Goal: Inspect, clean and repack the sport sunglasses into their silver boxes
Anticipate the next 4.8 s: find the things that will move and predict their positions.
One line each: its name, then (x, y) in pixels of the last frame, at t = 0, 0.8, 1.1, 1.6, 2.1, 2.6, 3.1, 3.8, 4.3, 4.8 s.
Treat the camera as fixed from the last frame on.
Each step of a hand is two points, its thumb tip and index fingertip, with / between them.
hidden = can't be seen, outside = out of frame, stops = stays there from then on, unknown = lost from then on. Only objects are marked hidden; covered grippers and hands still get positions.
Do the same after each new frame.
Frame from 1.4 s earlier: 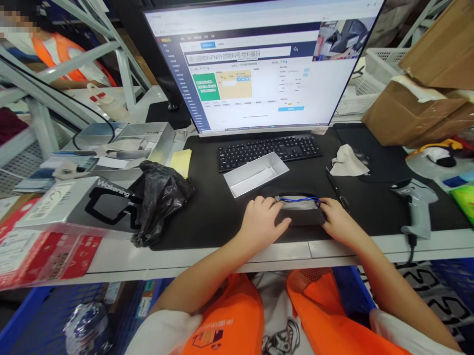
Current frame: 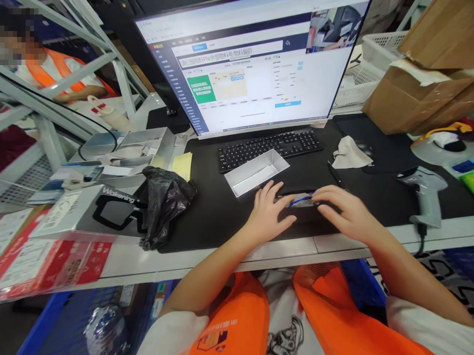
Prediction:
black zippered glasses case: (300, 208) (303, 209) (305, 208) (304, 207) (313, 203) (308, 209) (305, 206) (291, 217) (297, 214) (308, 211)
left hand: (293, 218)/(294, 198) (294, 228)/(292, 190) (292, 222)/(291, 191) (290, 228)/(289, 185) (282, 201)/(284, 200) (279, 212)/(275, 215) (277, 199)/(278, 204) (283, 207)/(284, 210) (295, 229)/(284, 185) (294, 219)/(295, 194)
right hand: (317, 206)/(310, 202) (325, 216)/(320, 204) (321, 216)/(323, 197) (311, 220)/(309, 186) (319, 220)/(322, 184) (314, 222)/(307, 192) (313, 220)/(310, 186) (277, 228)/(273, 201) (274, 205)/(276, 212) (330, 197)/(334, 210)

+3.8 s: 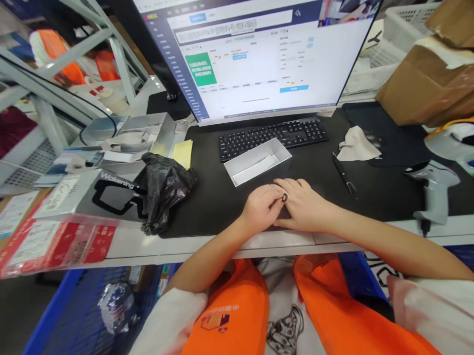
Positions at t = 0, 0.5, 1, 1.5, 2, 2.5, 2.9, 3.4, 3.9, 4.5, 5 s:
black zippered glasses case: (290, 209) (297, 207) (308, 203) (276, 195) (287, 195) (299, 172) (290, 127) (270, 145) (264, 157) (266, 160) (267, 162)
silver inner box tray: (258, 162) (258, 162) (258, 162) (258, 162) (258, 162) (258, 162) (264, 170) (266, 174) (270, 179) (273, 179) (276, 181)
left hand: (282, 199)/(283, 202) (293, 221)/(284, 176) (293, 211)/(295, 186) (282, 216)/(291, 199) (282, 217)/(294, 205) (278, 204)/(291, 206) (247, 187)/(242, 167) (254, 190)/(238, 159) (239, 180)/(232, 158) (246, 182)/(239, 159) (243, 188)/(241, 163)
right hand: (275, 220)/(273, 192) (274, 197)/(275, 204) (332, 190)/(335, 203) (275, 184)/(282, 195) (310, 182)/(307, 187) (295, 137)/(279, 151) (322, 111)/(316, 101) (295, 129)/(299, 109) (283, 143)/(285, 146) (287, 146)/(290, 156) (288, 144)/(284, 149)

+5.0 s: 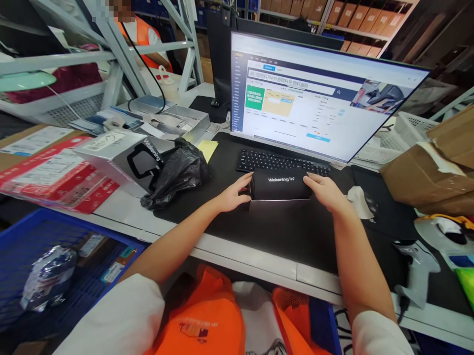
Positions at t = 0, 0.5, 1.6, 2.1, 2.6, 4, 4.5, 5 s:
black zippered glasses case: (280, 184) (278, 187) (284, 190) (293, 192) (274, 188) hidden hidden hidden
silver inner box tray: (280, 204) (279, 203) (277, 205) (274, 179) (272, 194) hidden hidden hidden
silver box sleeve with sunglasses print: (124, 161) (124, 161) hidden (221, 151) hidden (299, 186) (274, 176) (275, 189)
left hand: (250, 198)/(257, 176) (251, 185)/(259, 176) unknown
right hand: (303, 177)/(297, 179) (295, 185)/(293, 170) (277, 207)/(278, 174) (276, 208)/(284, 177) (270, 204)/(267, 181) (303, 197)/(288, 196) unknown

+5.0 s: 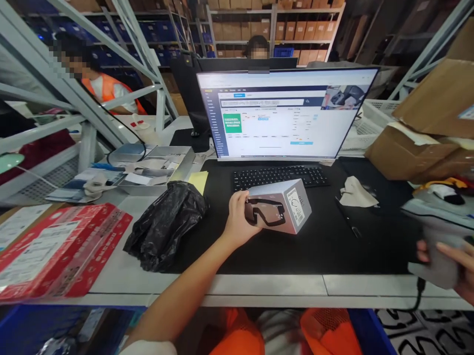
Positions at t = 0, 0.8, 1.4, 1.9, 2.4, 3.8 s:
silver box sleeve with sunglasses print: (278, 207) (282, 214) (284, 219) (286, 224) (287, 228) (287, 228)
grey barcode scanner: (438, 242) (416, 228) (420, 228) stops
black plastic bag: (166, 225) (166, 225) (166, 225) (166, 225) (174, 221) outside
left hand: (260, 220)/(249, 193) (270, 234)/(254, 197) unknown
right hand: (408, 242)/(412, 247) (403, 222)/(404, 228) (366, 182)/(369, 180) (360, 188)/(365, 184) (363, 189)/(367, 184) outside

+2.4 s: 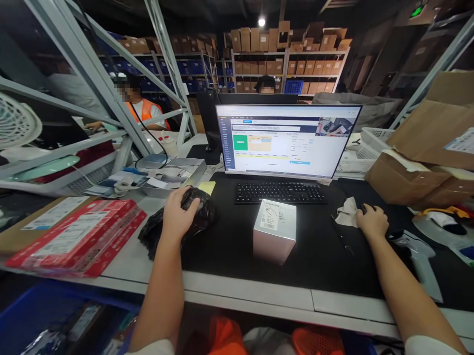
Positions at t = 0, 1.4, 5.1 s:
black plastic bag: (181, 219) outside hidden
yellow sticker sheets: (207, 187) (207, 187) (217, 200)
left hand: (197, 198)/(190, 188) outside (202, 198)/(207, 197)
right hand: (359, 210)/(364, 205) outside (230, 302)/(220, 287)

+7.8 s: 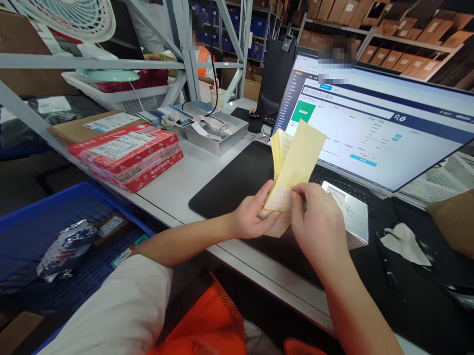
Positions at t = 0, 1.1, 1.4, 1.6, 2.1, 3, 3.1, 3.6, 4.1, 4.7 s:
yellow sticker sheets: (292, 176) (256, 163) (247, 167) (247, 167) (245, 166) stops
left hand: (271, 213)/(267, 179) (257, 164)/(236, 142) (245, 160)/(232, 142) (246, 163)/(233, 144) (245, 163)/(234, 144) (246, 164)/(234, 147) (246, 164)/(234, 147) (246, 163)/(234, 146) (247, 164)/(235, 147) (245, 163)/(231, 147)
right hand: (296, 194)/(292, 195) (365, 180)/(356, 184) (373, 195)/(367, 198) (374, 201)/(368, 203) (370, 205)/(366, 209) (366, 210)/(363, 215) (367, 211)/(364, 218) (367, 208)/(365, 216) (368, 207)/(367, 218) (395, 205)/(385, 205)

